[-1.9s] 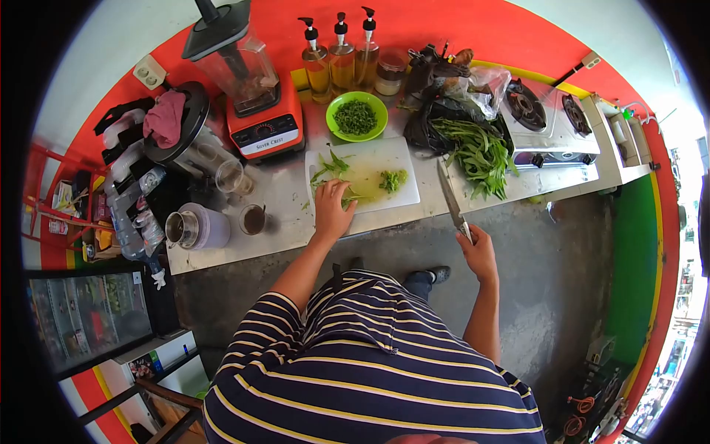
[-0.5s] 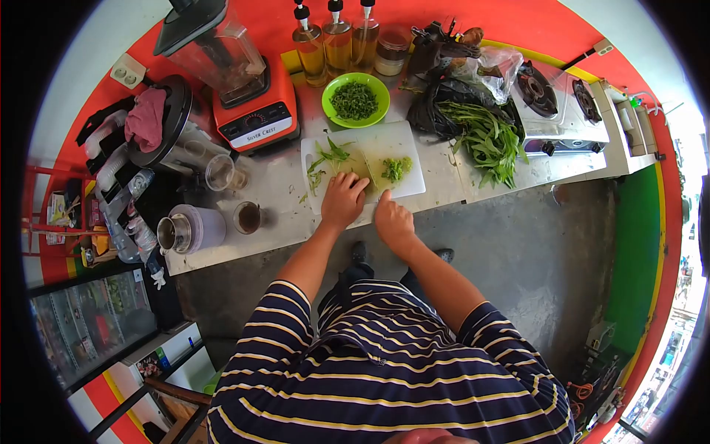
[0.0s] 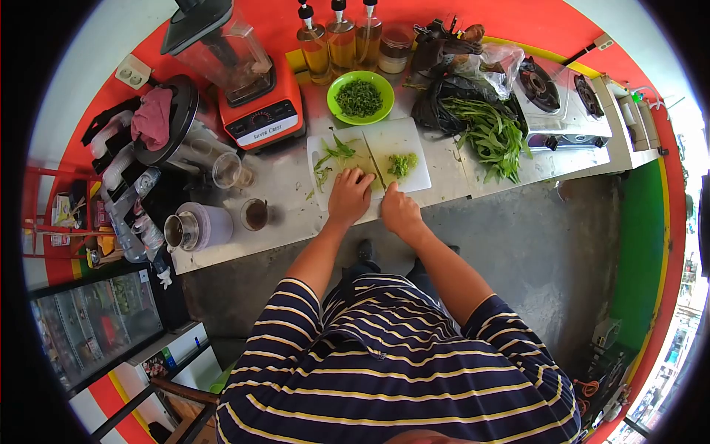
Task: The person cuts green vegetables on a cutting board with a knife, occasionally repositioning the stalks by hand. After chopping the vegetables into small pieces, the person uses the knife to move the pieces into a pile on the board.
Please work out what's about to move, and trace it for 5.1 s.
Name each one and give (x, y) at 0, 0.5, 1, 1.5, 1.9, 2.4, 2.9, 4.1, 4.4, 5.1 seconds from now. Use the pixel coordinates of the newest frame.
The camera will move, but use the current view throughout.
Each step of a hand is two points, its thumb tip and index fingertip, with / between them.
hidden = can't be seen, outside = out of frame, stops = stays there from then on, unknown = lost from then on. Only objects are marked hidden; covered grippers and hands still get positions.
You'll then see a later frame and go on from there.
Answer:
kitchen knife: (378, 172) (377, 175) (377, 181) (374, 173) (372, 179) (370, 176) (369, 172) (371, 185) (379, 181) (395, 170)
bunch of green stalks: hidden hidden hidden hidden hidden (364, 184) (364, 186) (363, 185) (362, 183) (381, 181)
left hand: (367, 184)/(372, 175) (367, 183)/(372, 174) (367, 181)/(369, 174) (367, 178)/(367, 173) (367, 180)/(368, 174) (367, 182)/(365, 176) (365, 188)/(365, 177) (365, 180)/(364, 175) (366, 180)/(364, 175) (384, 175)/(382, 172)
right hand: (389, 200)/(394, 192) (389, 203)/(395, 197) (389, 207)/(393, 201) (388, 204)/(394, 195) (382, 209)/(389, 198) (381, 203)/(386, 192) (382, 201)/(387, 190) (385, 215)/(388, 202) (394, 207)/(399, 199) (408, 193)/(417, 186)

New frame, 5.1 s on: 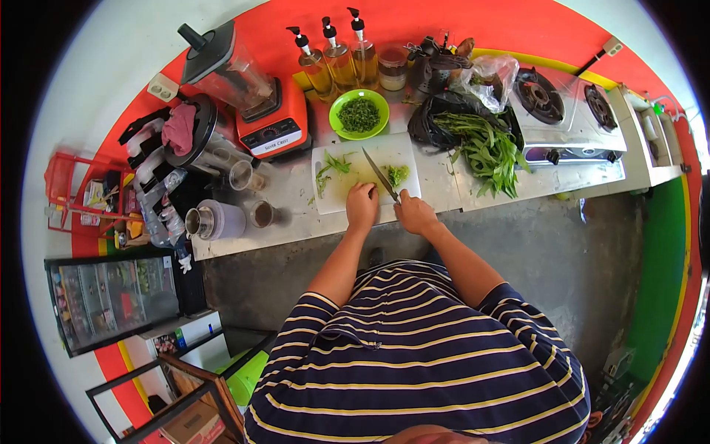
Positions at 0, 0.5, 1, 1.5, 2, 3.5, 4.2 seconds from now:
kitchen knife: (385, 182) (386, 182) (379, 178) (375, 183) (372, 183) (368, 186) (367, 189)
bunch of green stalks: (372, 191) (367, 192) (365, 191) (363, 190) (362, 189) (359, 194) (358, 196)
right hand: (396, 203)/(406, 197) (400, 200)/(406, 192) (389, 193)/(398, 190) (388, 203)/(392, 193) (386, 206)/(389, 194) (383, 210)/(387, 199) (380, 215)/(386, 205)

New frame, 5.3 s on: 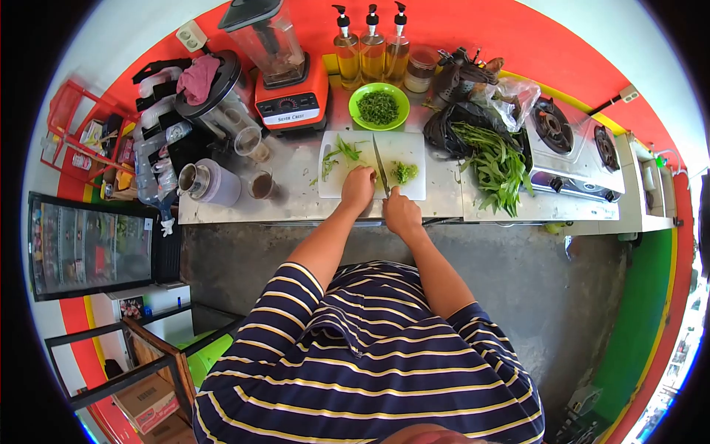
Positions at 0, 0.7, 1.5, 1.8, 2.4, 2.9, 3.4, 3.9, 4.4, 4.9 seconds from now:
bunch of green stalks: (374, 176) (374, 178) (366, 178) (367, 179) (365, 182) stops
right hand: (385, 198)/(397, 195) (383, 202)/(391, 188) (379, 207)/(389, 194) (381, 205)/(388, 192) (379, 206)/(385, 197) (379, 203)/(384, 192) (376, 200)/(382, 189) (391, 199)/(397, 193) (376, 198)/(386, 194) (375, 199)/(383, 187)

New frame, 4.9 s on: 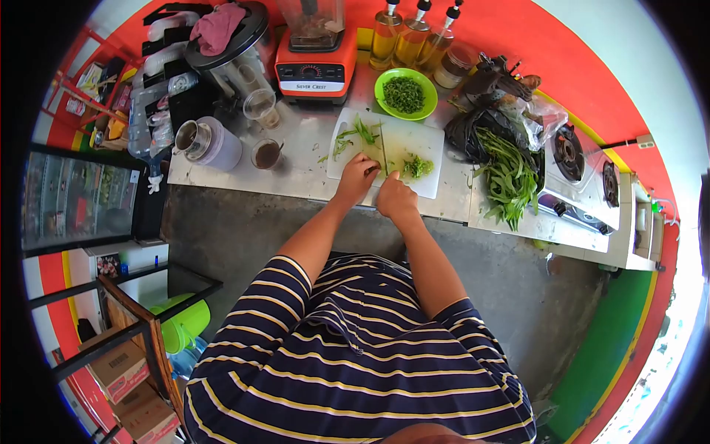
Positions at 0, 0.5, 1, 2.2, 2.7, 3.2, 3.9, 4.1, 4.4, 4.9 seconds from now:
kitchen knife: (386, 162) (384, 164) (382, 161) (392, 193) (424, 189) (457, 176) (420, 170) (419, 171) (429, 174) (411, 169)
thin green stalk scraps: (341, 142) (341, 142) (341, 142) (342, 139) (340, 138) (343, 139) (335, 151) (334, 153) (345, 156) (375, 165)
left hand: (378, 168)/(378, 163) (374, 167)/(372, 160) (375, 169)/(375, 164) (345, 155)/(345, 144) (341, 146)/(338, 131) (340, 141)/(337, 139) (334, 156)/(332, 156) (330, 157)/(325, 157) (345, 161)/(341, 158) (375, 170)/(372, 166)
right hand: (387, 190)/(396, 178) (383, 190)/(393, 183) (381, 189)/(391, 181) (411, 209)/(415, 200) (435, 215)/(442, 211) (466, 209)/(470, 202) (443, 200)/(444, 191) (442, 201)/(443, 194) (447, 203)/(448, 196) (422, 195)/(421, 194)

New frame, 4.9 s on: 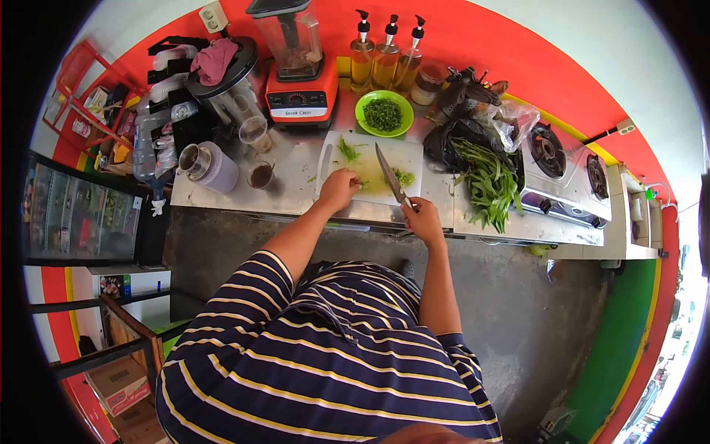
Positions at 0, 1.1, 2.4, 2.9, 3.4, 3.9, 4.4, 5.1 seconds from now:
kitchen knife: (392, 180) (374, 187) (369, 188) (367, 183) (367, 183) (367, 183) (366, 186) (363, 191)
right hand: (403, 203)/(403, 203) (378, 209)/(385, 203) (374, 215)/(381, 205) (370, 210)/(379, 207) (373, 211)/(381, 203) (373, 215)/(382, 208) (373, 220)/(382, 208) (368, 229)/(378, 213)

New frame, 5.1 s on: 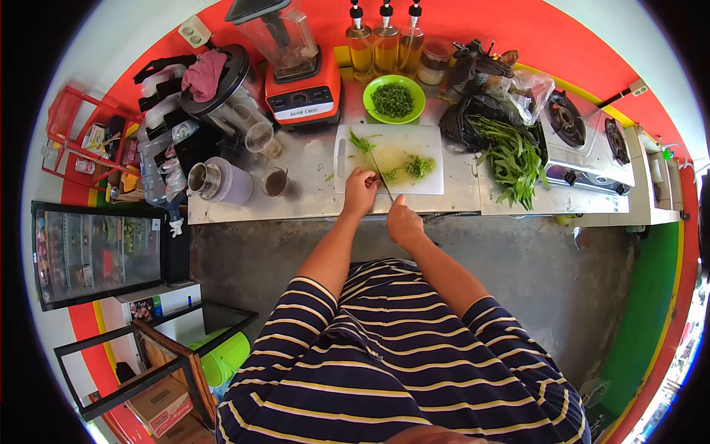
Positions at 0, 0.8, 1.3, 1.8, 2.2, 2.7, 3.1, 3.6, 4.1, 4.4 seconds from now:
kitchen knife: (384, 183) (396, 178) (413, 187) (474, 183) (496, 200) (412, 171) (393, 173) (401, 163) (392, 169) (391, 173)
leafy green sprigs: (361, 142) (361, 142) (361, 142) (364, 147) (361, 146) (365, 156) (373, 165) (373, 165) (377, 174) hidden
left hand: (378, 178)/(377, 175) (350, 194)/(350, 183) (353, 160)/(356, 147) (357, 153)/(359, 138) (355, 154)/(354, 148) (359, 165)/(357, 162) (370, 170)/(367, 165) (372, 170)/(369, 164) (376, 174)/(375, 170) (380, 178)/(379, 177)
right hand: (394, 222)/(402, 204) (407, 205)/(417, 197) (427, 206)/(434, 202) (483, 215)/(488, 217) (504, 231)/(506, 234) (433, 193)/(437, 189) (398, 196)/(408, 192) (409, 184)/(418, 181) (397, 192)/(407, 190) (393, 197)/(404, 195)

